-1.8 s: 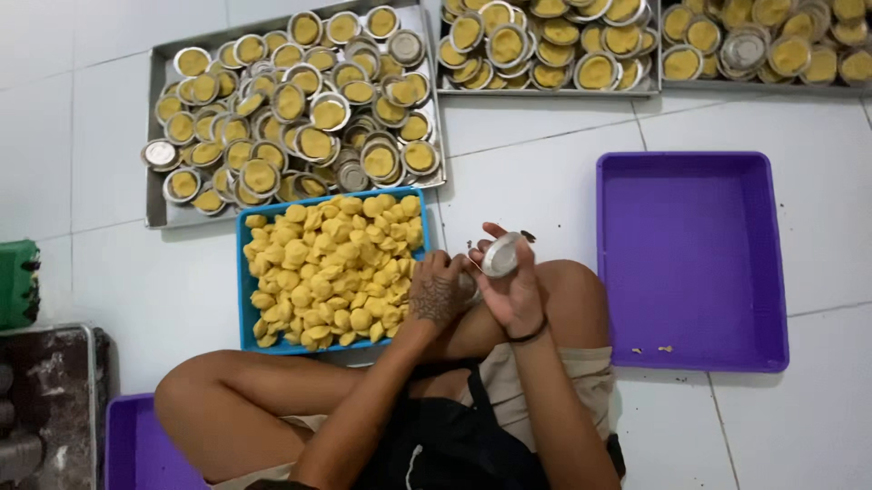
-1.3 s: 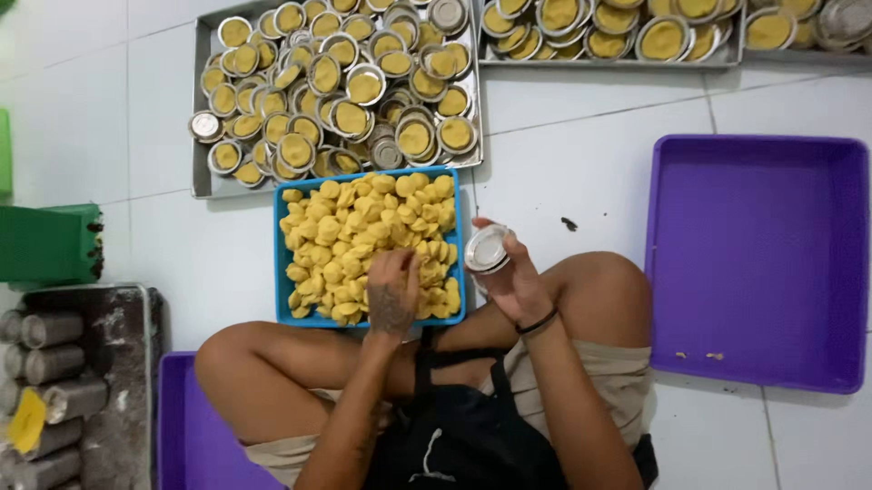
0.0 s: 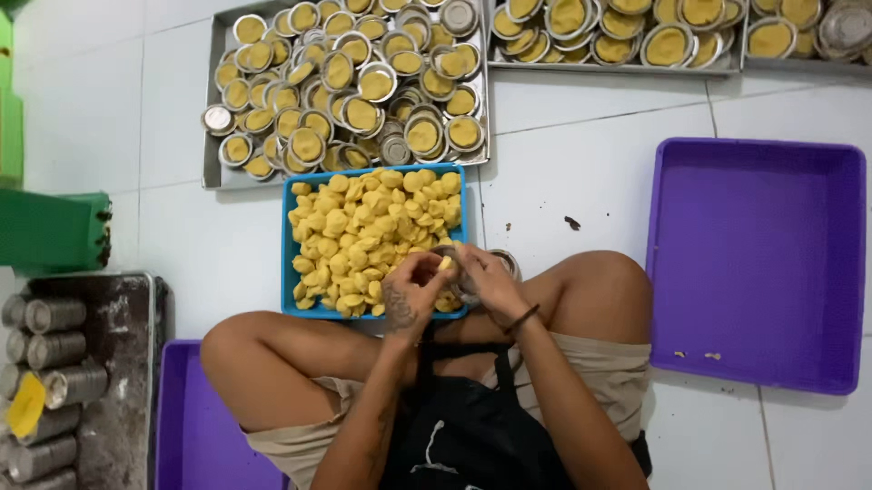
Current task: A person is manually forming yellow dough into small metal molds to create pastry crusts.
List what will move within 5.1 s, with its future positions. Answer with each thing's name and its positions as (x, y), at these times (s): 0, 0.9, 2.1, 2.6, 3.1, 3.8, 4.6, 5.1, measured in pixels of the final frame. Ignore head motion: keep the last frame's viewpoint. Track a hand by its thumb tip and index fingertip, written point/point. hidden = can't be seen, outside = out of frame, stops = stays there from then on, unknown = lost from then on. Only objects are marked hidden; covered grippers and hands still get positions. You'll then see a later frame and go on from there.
small round metal mold: (451, 263) (331, 182) hidden hidden hidden hidden hidden hidden
small round metal mold: hidden (474, 259) (338, 120) (352, 119) stops
small round metal mold: hidden hidden hidden hidden (467, 249) (439, 270) hidden hidden
piece of yellow dough: (446, 264) (331, 182) hidden hidden hidden hidden hidden hidden
piece of yellow dough: hidden hidden hidden (445, 248) (460, 252) (440, 271) hidden hidden
piece of yellow dough: hidden hidden hidden hidden hidden hidden (407, 244) (471, 244)
left hand: (453, 268)/(441, 260) (365, 229)/(356, 212) (386, 210)/(362, 186) (454, 255)/(442, 240) (467, 252)/(457, 245) (428, 272)/(423, 265) (413, 246)/(403, 248) (472, 246)/(457, 242)
right hand: (461, 244)/(456, 249) (467, 254)/(472, 229) (456, 283)/(480, 247) (498, 237)/(500, 219) (467, 246)/(466, 256) (457, 270)/(450, 265) (487, 259)/(488, 237) (464, 242)/(467, 240)

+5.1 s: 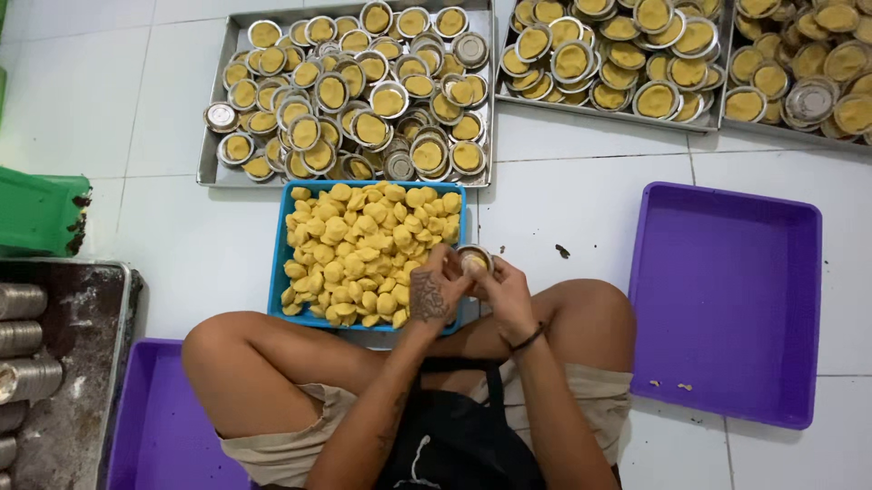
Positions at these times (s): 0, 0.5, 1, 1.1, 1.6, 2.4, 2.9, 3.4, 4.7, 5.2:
small round metal mold: (473, 261) (442, 284) (433, 281) (438, 282) hidden hidden hidden hidden hidden hidden
small round metal mold: hidden hidden hidden hidden (461, 265) (437, 279) (443, 275) (410, 273) hidden hidden
small round metal mold: hidden hidden hidden hidden hidden hidden hidden hidden (480, 279) (444, 292)
piece of yellow dough: (474, 261) (442, 284) (433, 282) (438, 282) hidden hidden hidden hidden hidden hidden
piece of yellow dough: hidden hidden hidden hidden hidden (437, 279) (443, 273) (409, 271) hidden hidden
piece of yellow dough: hidden hidden hidden hidden hidden hidden hidden hidden (352, 281) (443, 295)
left hand: (476, 263)/(459, 259) (436, 277)/(436, 285) (430, 271)/(433, 282) (433, 281)/(433, 294) (344, 245)/(337, 231) (434, 270)/(429, 286) (435, 266)/(430, 287) (400, 272)/(398, 274) (355, 278)/(347, 266) (445, 301)/(430, 285)
right hand: (468, 259)/(468, 258) (446, 282)/(443, 284) (442, 288)/(441, 290) (460, 283)/(460, 289) (470, 262)/(462, 262) (438, 288)/(441, 285) (434, 285)/(436, 293) (467, 276)/(463, 258) (459, 283)/(499, 258) (439, 292)/(448, 299)

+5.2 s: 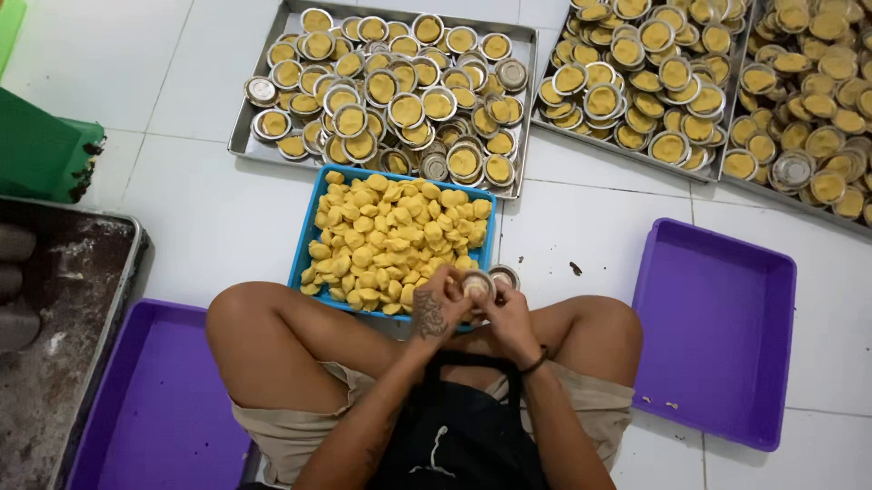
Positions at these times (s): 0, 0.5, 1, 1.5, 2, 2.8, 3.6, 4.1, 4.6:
small round metal mold: (476, 287) (465, 262) hidden hidden hidden hidden hidden hidden hidden
small round metal mold: hidden hidden hidden (495, 285) (463, 300) (466, 265) (481, 89) (488, 94) (488, 94)
piece of yellow dough: (474, 290) (467, 262) hidden hidden hidden hidden hidden hidden hidden
piece of yellow dough: hidden hidden hidden (447, 281) (464, 296) (467, 265) (481, 89) (488, 94) (488, 94)
left hand: (476, 295)/(462, 280) (456, 266)/(453, 268) (406, 269)/(400, 243) (459, 287)/(445, 268) (465, 297)/(457, 281) (459, 250)/(465, 256) (504, 141)/(470, 107) (497, 148)/(475, 119) (478, 156)/(472, 124)
right hand: (473, 286)/(478, 295) (502, 275)/(504, 258) (491, 301)/(504, 266) (494, 279)/(501, 272) (467, 287)/(472, 299) (463, 264)/(459, 260) (479, 252)/(482, 281) (477, 251)/(471, 272) (473, 252)/(468, 274)

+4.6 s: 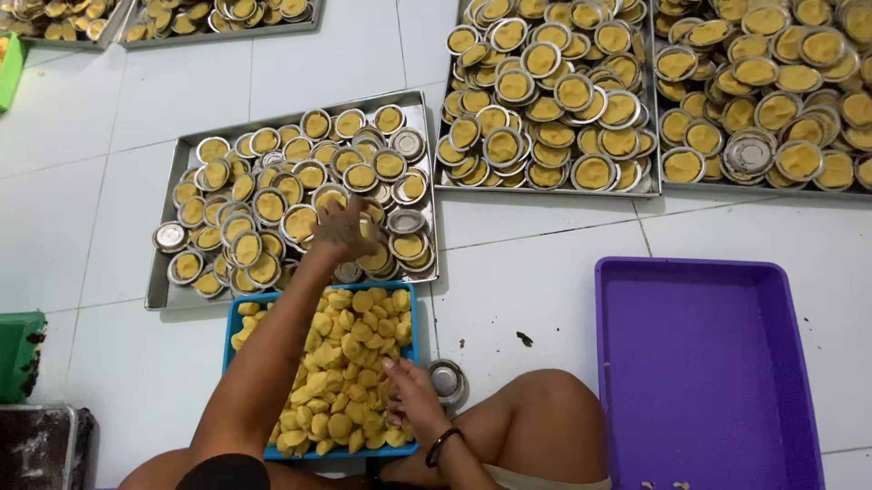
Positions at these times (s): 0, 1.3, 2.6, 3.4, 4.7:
small round metal mold: hidden (402, 361) (401, 192) stops
dough-lined metal mold: hidden hidden hidden (348, 196) (369, 378)
left hand: (377, 243)/(364, 209) (308, 353)/(303, 339) (395, 229)/(398, 209) (362, 201)/(345, 199) (371, 384)/(380, 351)
right hand: (386, 357)/(387, 383) (359, 395)/(375, 383) (374, 367)/(373, 377) (365, 376)/(369, 390) (374, 373)/(378, 369)

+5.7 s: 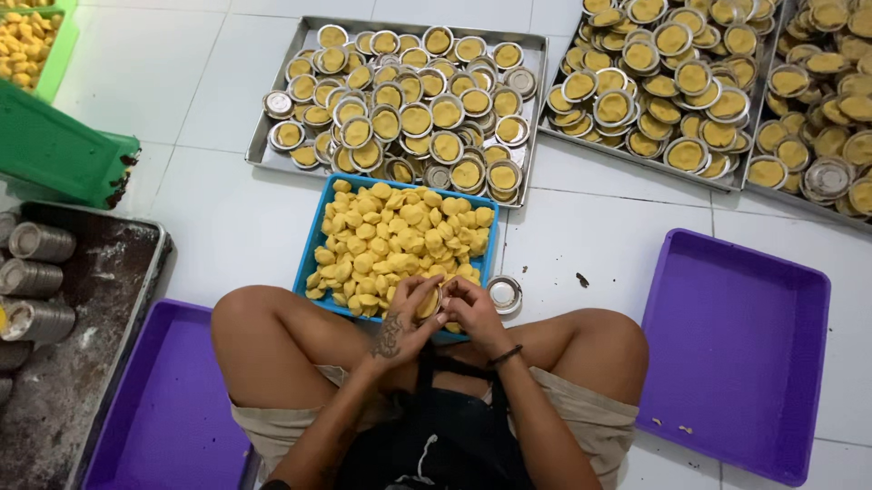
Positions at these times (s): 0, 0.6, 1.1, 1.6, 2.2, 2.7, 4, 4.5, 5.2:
small round metal mold: (439, 298) (436, 304) (439, 307) (463, 293) (476, 282) (462, 284) (448, 296) (454, 285) (443, 299)
piece of yellow dough: hidden hidden hidden hidden hidden hidden hidden (430, 284) (443, 298)
left hand: (444, 314)/(442, 277) (443, 325)/(443, 286) (446, 324)/(441, 289) (440, 306)/(436, 284) (436, 257)/(436, 239) (422, 264)/(413, 262) (415, 265)/(412, 265) (434, 291)/(419, 266) (447, 302)/(436, 296)
right hand: (440, 297)/(443, 296) (441, 311)/(442, 310) (444, 310)/(444, 304) (465, 283)/(465, 275) (484, 271)/(482, 272) (470, 273)/(470, 271) (453, 282)/(453, 280) (454, 276)/(457, 271) (448, 283)/(450, 299)

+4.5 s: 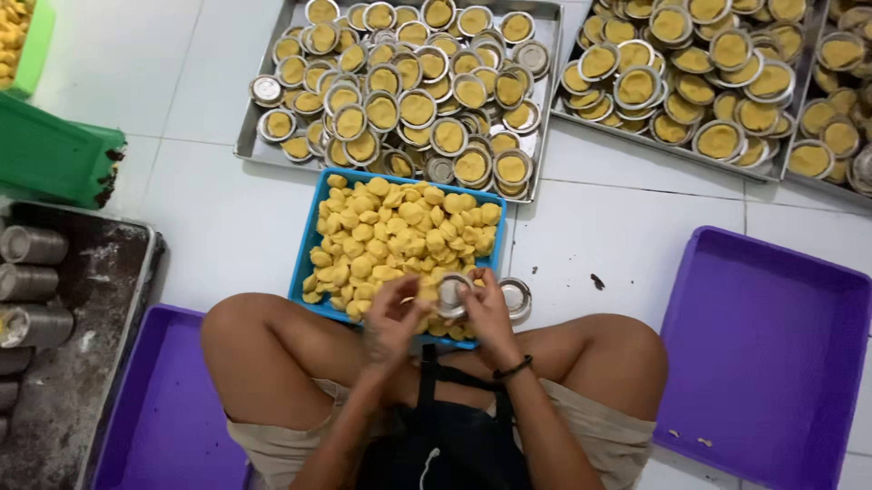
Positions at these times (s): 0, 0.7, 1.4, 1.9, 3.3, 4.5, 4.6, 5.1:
purple plastic tray: (180, 406) (180, 406) (180, 406) (180, 406) (180, 406) (186, 423) (187, 417) (198, 396)
small round metal mold: (454, 294) (443, 307) (305, 127) hidden hidden hidden hidden hidden
piece of yellow dough: (426, 295) (442, 306) (305, 127) hidden hidden hidden hidden hidden
left hand: (431, 302)/(415, 276) (446, 311)/(435, 303) (357, 266)/(358, 245) (409, 295)/(410, 292) (418, 300)/(421, 301) (243, 369)/(225, 350) (241, 363)/(228, 344) (243, 359)/(216, 349)
right hand: (454, 285)/(457, 278) (448, 289)/(450, 305) (444, 301)/(427, 302) (498, 315)/(505, 288) (482, 317)/(490, 288) (486, 324)/(497, 291) (484, 322)/(493, 284) (490, 317)/(511, 282)

